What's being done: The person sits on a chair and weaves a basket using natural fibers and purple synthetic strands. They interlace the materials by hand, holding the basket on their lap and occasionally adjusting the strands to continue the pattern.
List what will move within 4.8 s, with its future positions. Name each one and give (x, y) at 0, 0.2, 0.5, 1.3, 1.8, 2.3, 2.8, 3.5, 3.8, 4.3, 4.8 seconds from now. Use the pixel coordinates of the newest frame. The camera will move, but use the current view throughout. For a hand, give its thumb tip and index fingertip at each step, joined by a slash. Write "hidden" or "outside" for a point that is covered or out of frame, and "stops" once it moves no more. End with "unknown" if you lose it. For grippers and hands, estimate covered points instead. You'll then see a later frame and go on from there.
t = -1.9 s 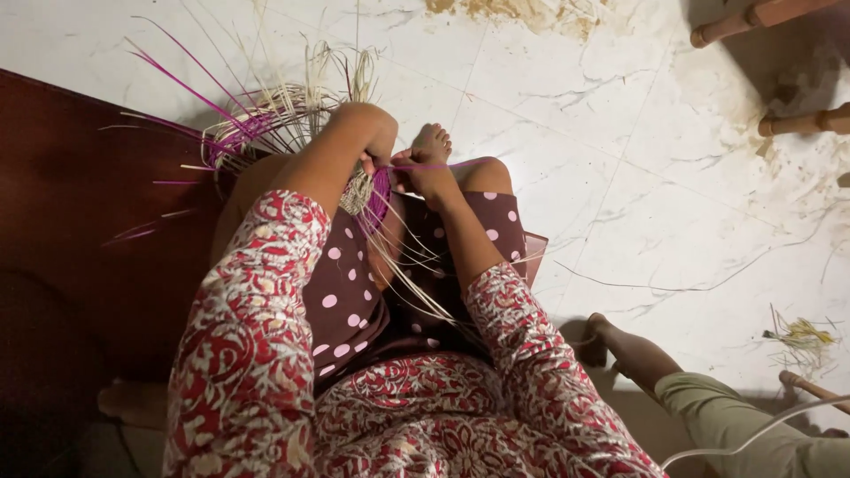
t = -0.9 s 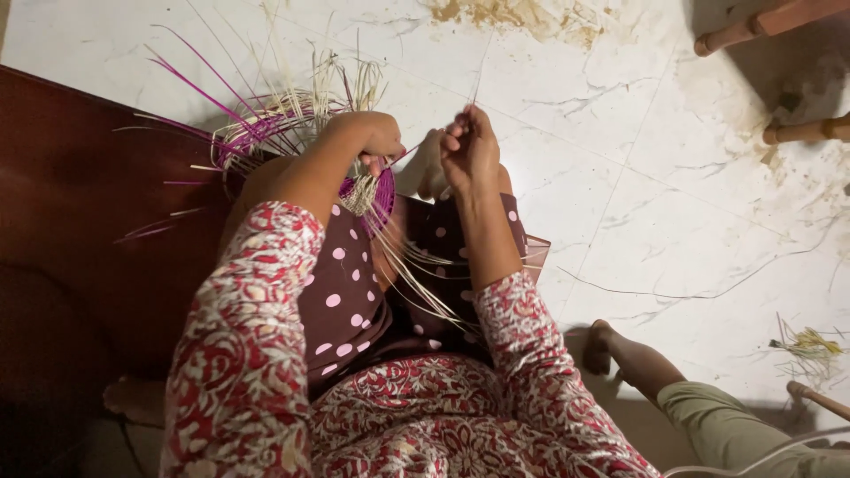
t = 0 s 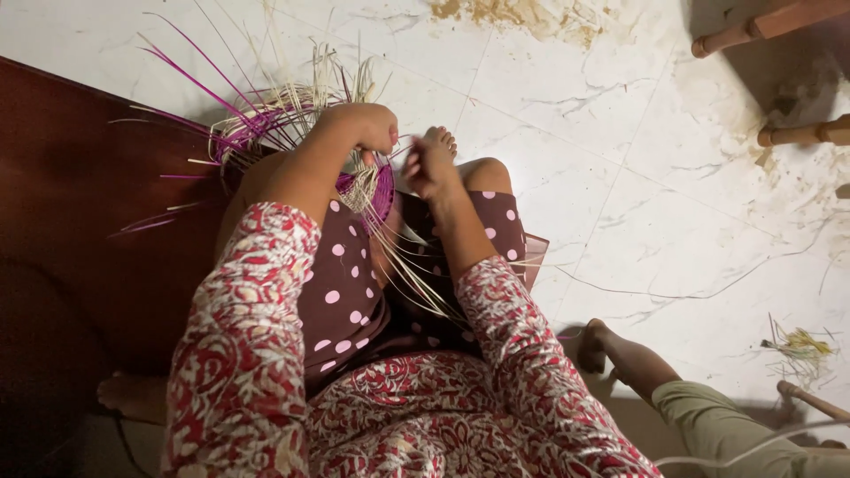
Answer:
partly woven cream and purple basket: (311, 149) (312, 149) (311, 150) (305, 150) (308, 154) (307, 150) (303, 140) (300, 135) (298, 132) (301, 136) (305, 135)
left hand: (385, 153)/(389, 153) (393, 152)/(382, 161) (383, 162)/(379, 171) (396, 154)/(399, 153) (330, 160)/(335, 161) (345, 119)/(353, 119) (348, 148)/(346, 150) (311, 182)/(306, 160) (180, 182)/(185, 161) (196, 210)/(211, 217) (186, 230)/(198, 242)
right hand: (412, 136)/(417, 149) (468, 109)/(463, 121) (416, 119)/(408, 113) (475, 91)/(468, 97) (374, 152)/(374, 151) (367, 151)/(373, 151) (364, 145)/(368, 143) (372, 138)/(375, 143) (375, 136)/(375, 142) (376, 152)/(370, 147) (381, 149)/(381, 142)

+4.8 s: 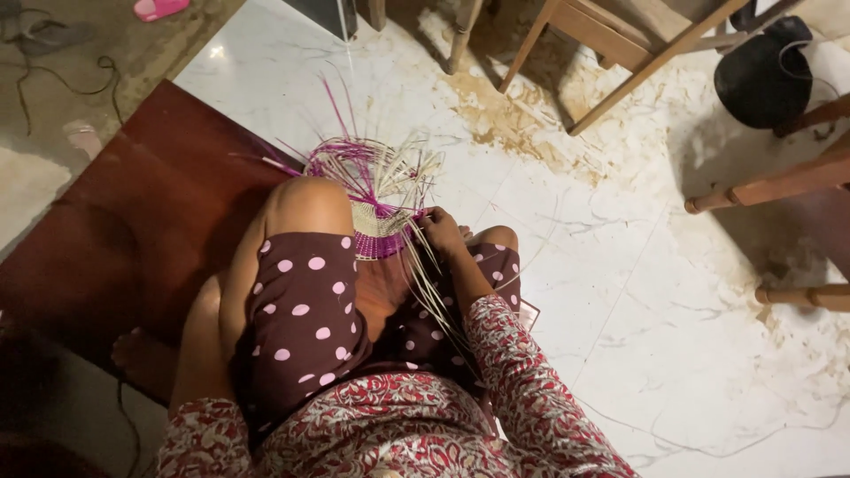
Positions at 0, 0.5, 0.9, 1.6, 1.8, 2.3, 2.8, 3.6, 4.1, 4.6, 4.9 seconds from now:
partly woven cream and purple basket: (363, 197) (355, 192) stops
left hand: (254, 237)/(254, 254) (254, 242)/(257, 261) (312, 211)/(304, 203) (377, 201)/(380, 211) (382, 199)/(382, 208) (379, 195)/(379, 206) (378, 196)/(379, 202) stops
right hand: (418, 219)/(419, 216) (411, 227)/(412, 220) (406, 225)/(405, 220) (409, 228)/(406, 227) (406, 227)/(405, 228) (409, 225)/(406, 226) (410, 223)/(409, 215) (414, 228)/(414, 227) (400, 209)/(400, 217) (432, 184)/(434, 191) (416, 212)/(415, 216)

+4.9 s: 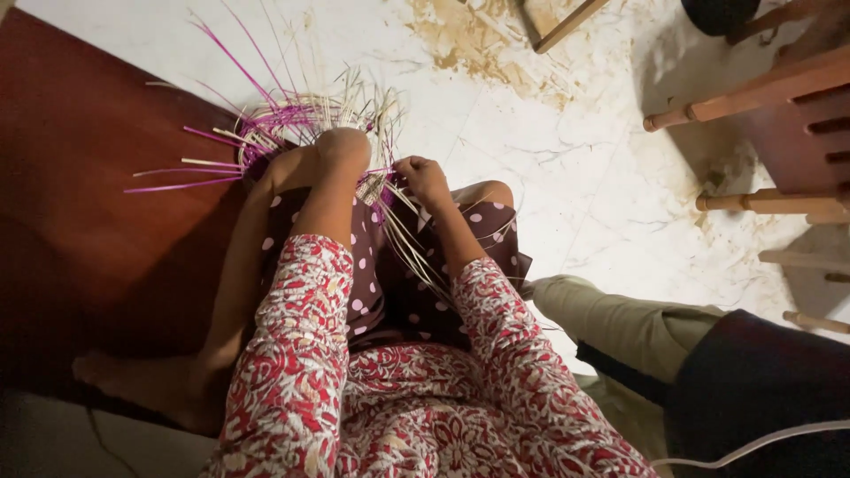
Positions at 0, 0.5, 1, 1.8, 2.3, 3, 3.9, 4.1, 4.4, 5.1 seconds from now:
left hand: (352, 154)/(352, 157) (339, 159)/(336, 146) (252, 209)/(255, 194) (246, 168)/(239, 177) (240, 186)/(234, 193) (249, 201)/(236, 207) (246, 204)/(231, 229) (298, 187)/(278, 206) (316, 198)/(299, 211) (254, 330)/(245, 337)
right hand: (396, 163)/(394, 167) (390, 173)/(391, 168) (386, 180)/(387, 175) (390, 184)/(388, 180) (392, 184)/(388, 180) (384, 195)/(379, 187) (464, 198)/(460, 189) (461, 203)/(463, 176) (448, 204)/(444, 198) (449, 210)/(446, 206)

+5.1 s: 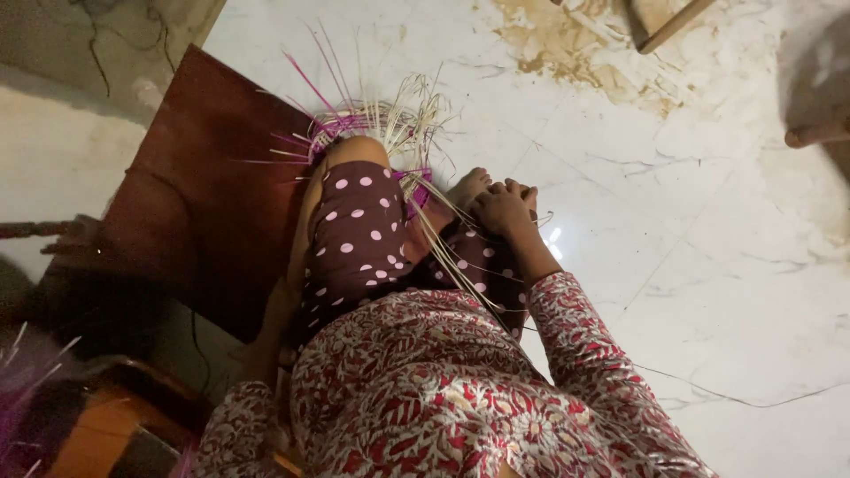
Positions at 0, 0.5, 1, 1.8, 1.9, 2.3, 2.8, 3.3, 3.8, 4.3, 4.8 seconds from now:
left hand: (299, 282)/(294, 286) (298, 276)/(289, 282) (292, 264)/(280, 251) (324, 175)/(323, 155) (348, 167)/(351, 152) (368, 165)/(369, 164) (392, 172)/(389, 166) (395, 175)/(389, 167) (308, 152)/(300, 150) (293, 190)/(309, 178) (409, 173)/(407, 169)
right hand: (473, 204)/(477, 200) (465, 200)/(471, 200) (468, 193)/(474, 187) (430, 178)/(436, 172) (422, 175)/(426, 169) (410, 176)/(417, 165) (425, 182)/(425, 176) (418, 183)/(419, 179) (419, 185)/(419, 181) (427, 189)/(429, 184) (427, 191)/(430, 186)

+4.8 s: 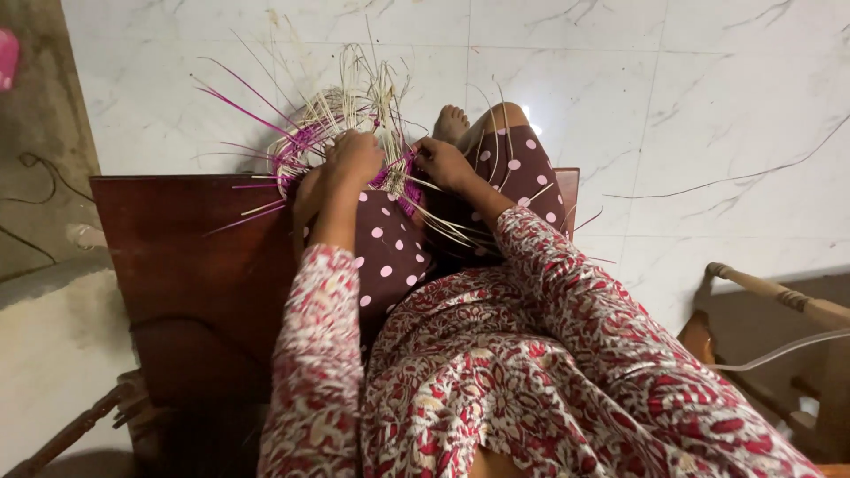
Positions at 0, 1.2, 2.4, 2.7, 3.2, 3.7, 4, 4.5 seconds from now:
left hand: (384, 154)/(378, 151) (372, 147)/(376, 151) (375, 157)/(379, 161) (375, 155)/(375, 158) (382, 160)/(380, 158) (384, 159)/(392, 163) (384, 160)/(384, 158) (376, 164)/(379, 163)
right hand: (412, 161)/(411, 153) (373, 153)/(379, 150) (385, 151)/(395, 150) (410, 149)/(418, 155) (389, 175)/(395, 164) (408, 177)/(419, 180) (398, 149)/(402, 144) (375, 135)/(392, 137)

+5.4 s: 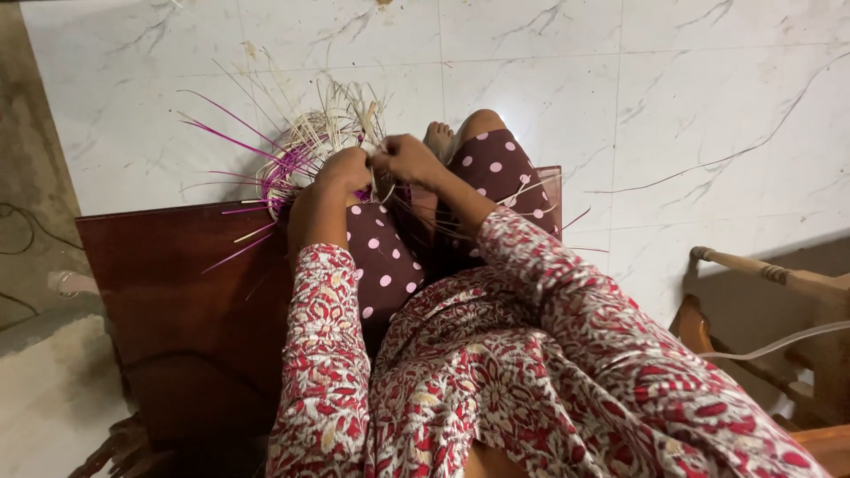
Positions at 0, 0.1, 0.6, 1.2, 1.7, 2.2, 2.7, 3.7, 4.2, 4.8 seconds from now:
right hand: (366, 165)/(375, 165) (359, 178)/(362, 180) (373, 166)/(383, 176) (361, 170)/(374, 171) (377, 160)/(389, 170) (379, 156)/(390, 155) (405, 163)/(403, 161) (377, 186)/(384, 188) (378, 156)/(387, 161) (383, 178)/(390, 172)

